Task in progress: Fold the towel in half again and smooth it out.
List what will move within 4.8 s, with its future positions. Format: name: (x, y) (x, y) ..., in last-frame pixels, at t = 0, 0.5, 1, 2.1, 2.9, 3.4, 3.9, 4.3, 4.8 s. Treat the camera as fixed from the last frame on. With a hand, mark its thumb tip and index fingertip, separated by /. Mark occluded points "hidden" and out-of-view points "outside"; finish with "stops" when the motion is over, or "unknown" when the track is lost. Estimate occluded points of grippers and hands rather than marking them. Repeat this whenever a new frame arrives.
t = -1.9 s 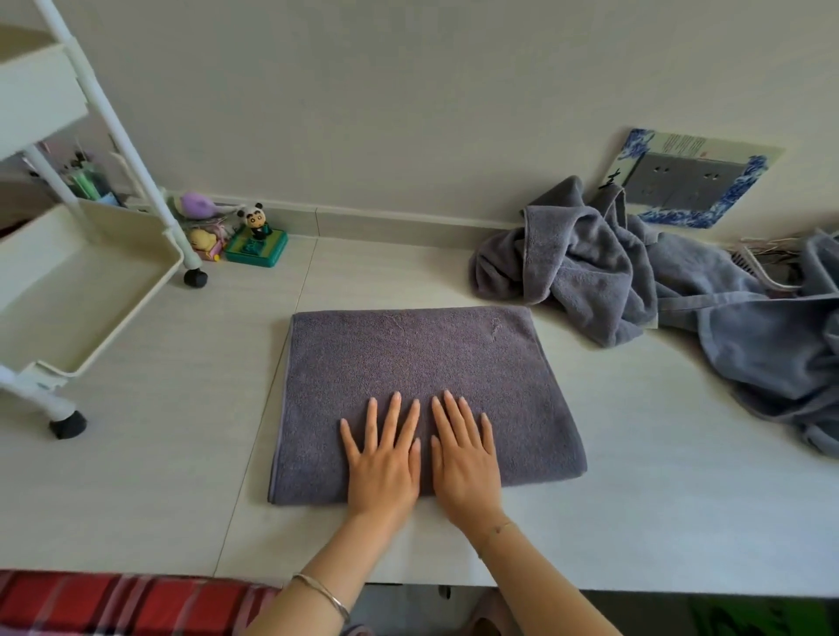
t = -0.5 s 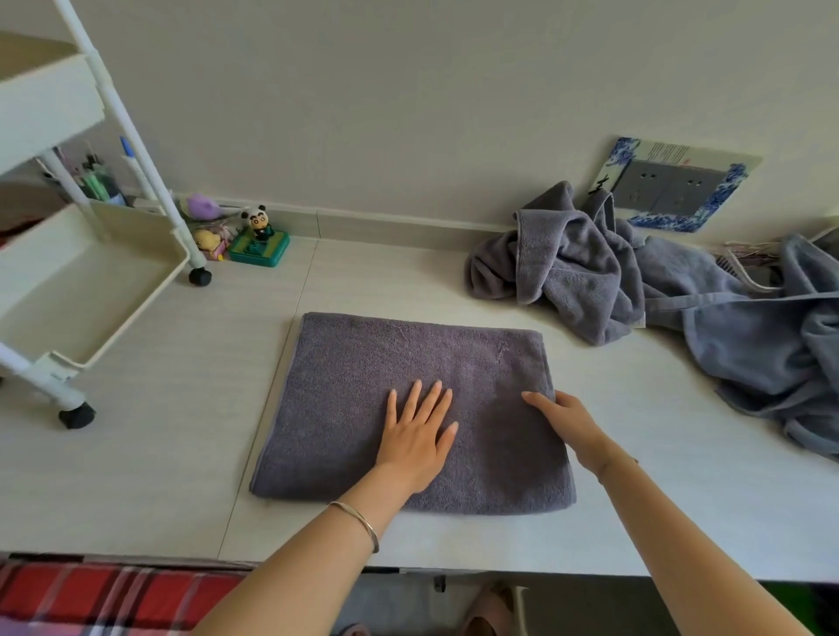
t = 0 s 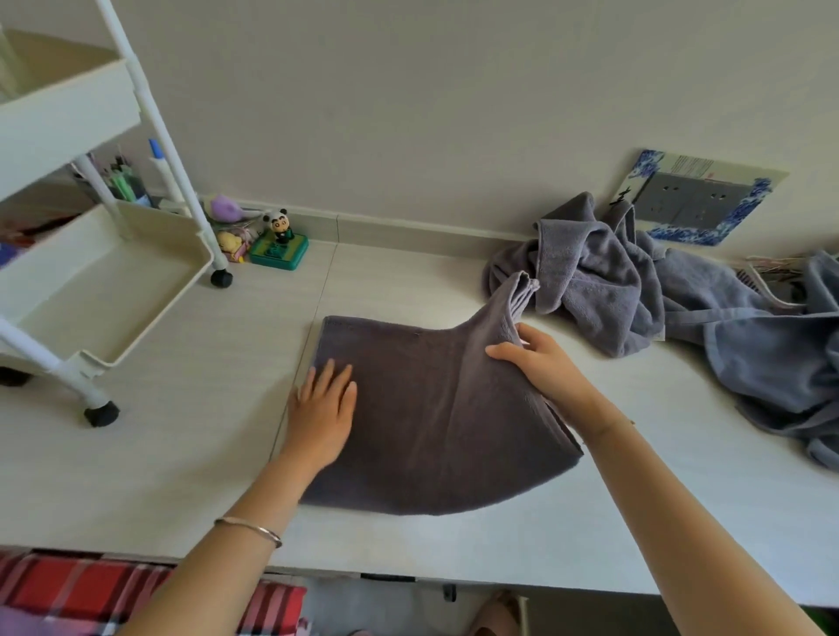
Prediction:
purple-gray towel: (426, 413) (365, 409) (352, 409) (451, 422) (474, 435) stops
left hand: (351, 381)/(350, 361) (292, 383)/(315, 381) (305, 390)/(310, 392) (427, 391)/(413, 361) (454, 388)/(444, 350) (453, 398)/(426, 349) (444, 439)/(421, 401) (411, 421)/(359, 399) (390, 425)/(372, 445)
right hand: (490, 349)/(483, 337) (315, 373)/(324, 370) (326, 370)/(328, 378) (477, 438)/(480, 394) (487, 395)/(507, 363) (533, 388)/(571, 365) (497, 434)/(526, 396) (539, 424)/(579, 424) (545, 440)/(561, 451)

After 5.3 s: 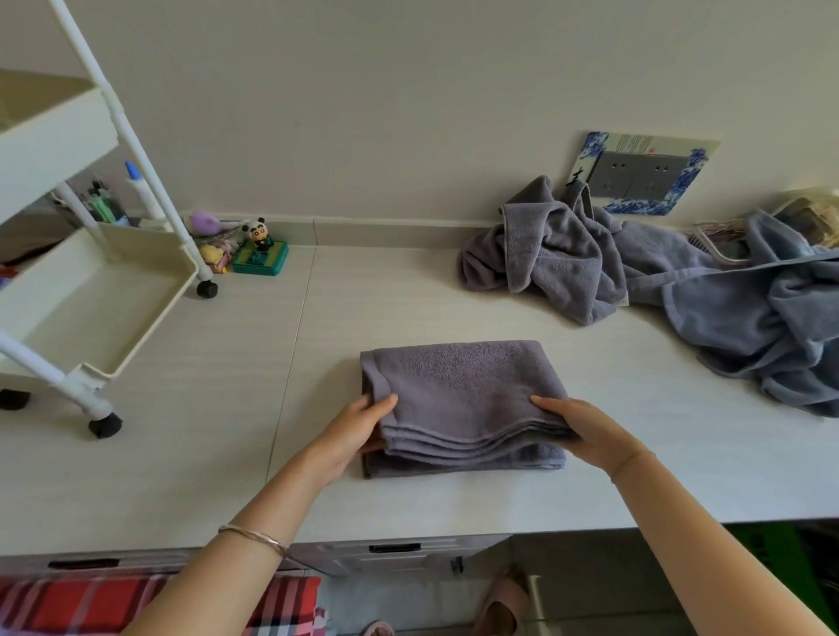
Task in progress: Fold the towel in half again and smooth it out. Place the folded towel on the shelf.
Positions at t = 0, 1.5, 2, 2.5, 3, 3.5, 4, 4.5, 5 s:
purple-gray towel: (461, 404) (459, 405) (437, 344) outside outside outside outside outside outside
left hand: (396, 396)/(403, 400) (395, 383)/(345, 369) (373, 333)/(366, 341) outside unknown
right hand: (530, 399)/(522, 408) (525, 378)/(556, 383) (500, 313)/(499, 331) outside outside outside outside outside outside

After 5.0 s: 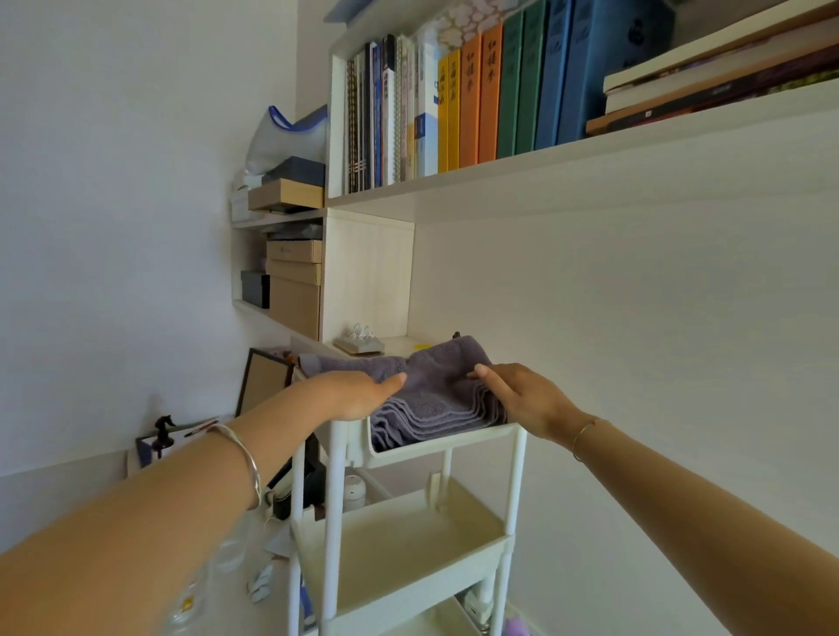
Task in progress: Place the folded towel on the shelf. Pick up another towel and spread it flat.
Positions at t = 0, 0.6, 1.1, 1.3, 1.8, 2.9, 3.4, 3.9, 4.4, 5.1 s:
left hand: (405, 374)/(380, 388) (656, 476)/(626, 454) unknown
right hand: (479, 368)/(470, 386) outside/(829, 518) unknown

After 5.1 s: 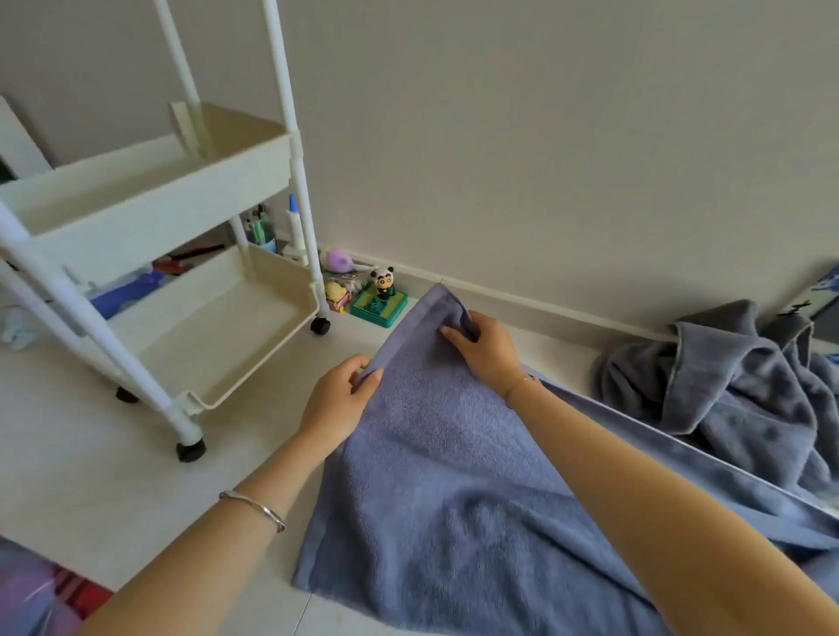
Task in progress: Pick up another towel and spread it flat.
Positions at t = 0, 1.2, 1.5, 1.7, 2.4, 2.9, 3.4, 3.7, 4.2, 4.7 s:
blue-gray towel: (505, 518) (555, 493) (555, 493) (555, 493) (555, 493) outside outside outside outside outside
left hand: (378, 371)/(370, 387) (595, 471)/(575, 434) (784, 577)/(762, 541) outside/(837, 572) outside outside outside outside outside outside
right hand: (446, 326)/(467, 340) (657, 465)/(646, 445) outside/(827, 519) outside outside outside outside outside outside outside

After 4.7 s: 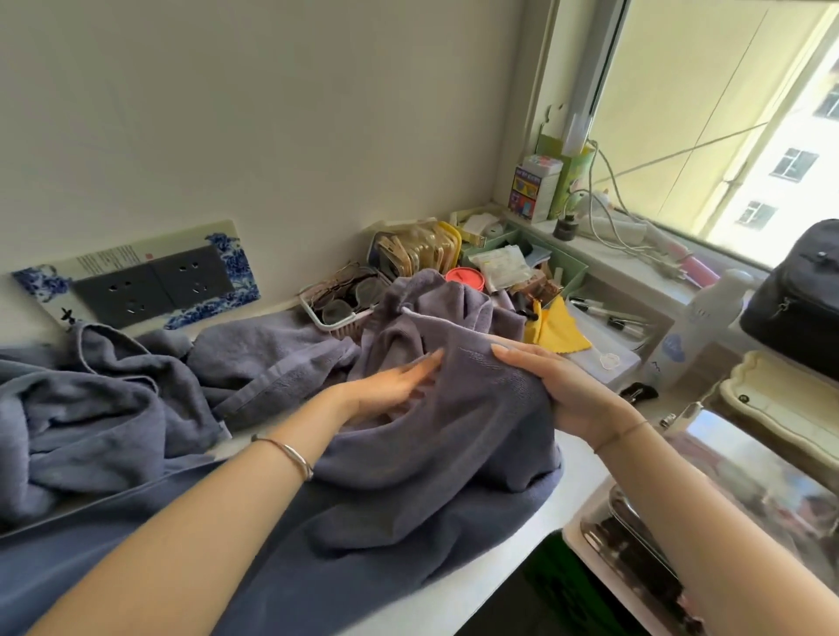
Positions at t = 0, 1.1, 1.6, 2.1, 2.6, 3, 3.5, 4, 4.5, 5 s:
blue-gray towel: (341, 511) (300, 519) (300, 519) (300, 519) (300, 519) (300, 519) (300, 519) (300, 519) (300, 519) (306, 586)
left hand: (451, 353)/(450, 363) (376, 363)/(363, 345) (237, 497)/(222, 482) outside outside outside outside outside outside (36, 536)/(47, 532)
right hand: (490, 347)/(459, 337) (488, 331)/(492, 307) (305, 478)/(311, 460) outside outside outside outside outside outside (189, 472)/(200, 458)

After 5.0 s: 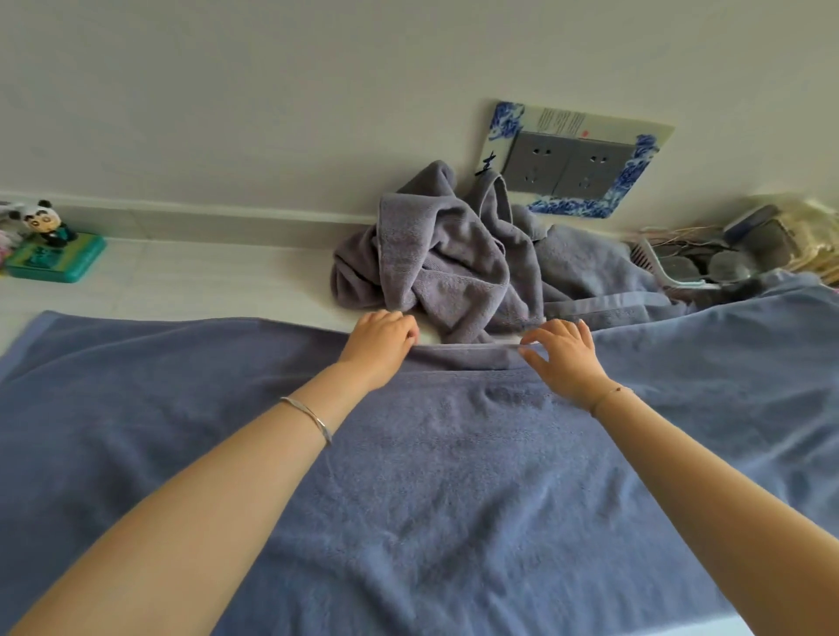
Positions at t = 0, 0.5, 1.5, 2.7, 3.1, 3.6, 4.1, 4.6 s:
blue-gray towel: (459, 472) (460, 458) (492, 468) (595, 459) (579, 461) (348, 478) (311, 482) (295, 494)
left hand: (415, 332)/(414, 332) (399, 302)/(399, 304) (554, 472)/(520, 411) (694, 448)/(659, 405) (675, 424)/(650, 402) (424, 413)/(439, 414) (399, 466)/(405, 448) (342, 460)/(373, 459)
right hand: (520, 347)/(521, 339) (536, 308)/(534, 306) (728, 534)/(742, 501) outside outside (500, 420)/(477, 391) (531, 496)/(540, 483) (368, 600)/(378, 610)

